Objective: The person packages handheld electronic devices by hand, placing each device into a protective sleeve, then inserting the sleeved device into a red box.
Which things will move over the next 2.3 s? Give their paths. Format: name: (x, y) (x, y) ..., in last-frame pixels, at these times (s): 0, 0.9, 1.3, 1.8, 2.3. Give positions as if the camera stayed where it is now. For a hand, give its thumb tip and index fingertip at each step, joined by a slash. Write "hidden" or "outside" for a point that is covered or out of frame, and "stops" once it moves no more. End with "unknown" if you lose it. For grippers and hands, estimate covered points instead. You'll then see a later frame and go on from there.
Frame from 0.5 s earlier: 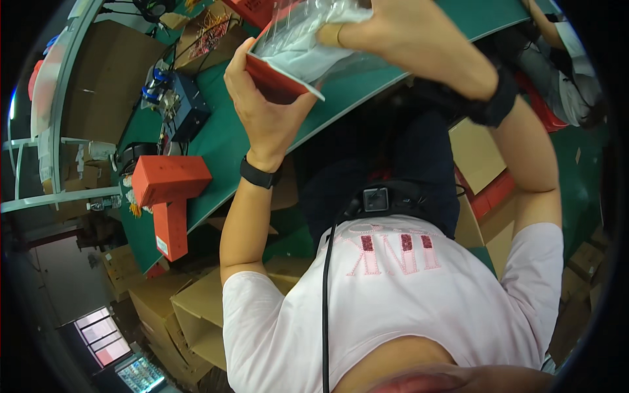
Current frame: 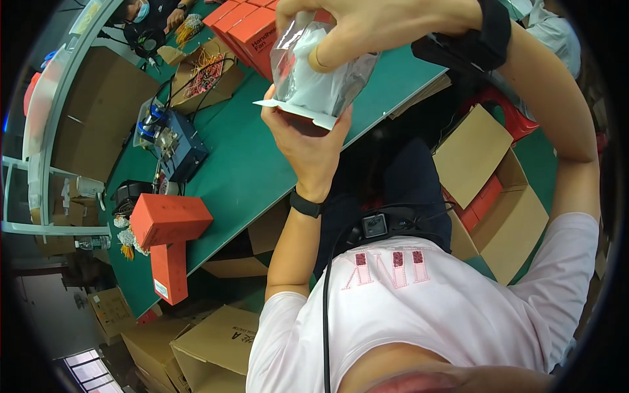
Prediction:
open red product box: (305, 118) (294, 100) (295, 101) (281, 102) (287, 91)
white device in clear plastic sleeve: (316, 71) (335, 106) (337, 107) (304, 102) (271, 76)
left hand: (351, 107)/(278, 84) (326, 141)/(303, 106) (297, 133)/(292, 121) (302, 126)/(279, 102) (300, 96)/(233, 72)
right hand: (325, 56)/(292, 11) (361, 119)/(321, 94) (364, 123)/(328, 94) (296, 101)/(293, 73) (266, 43)/(279, 45)

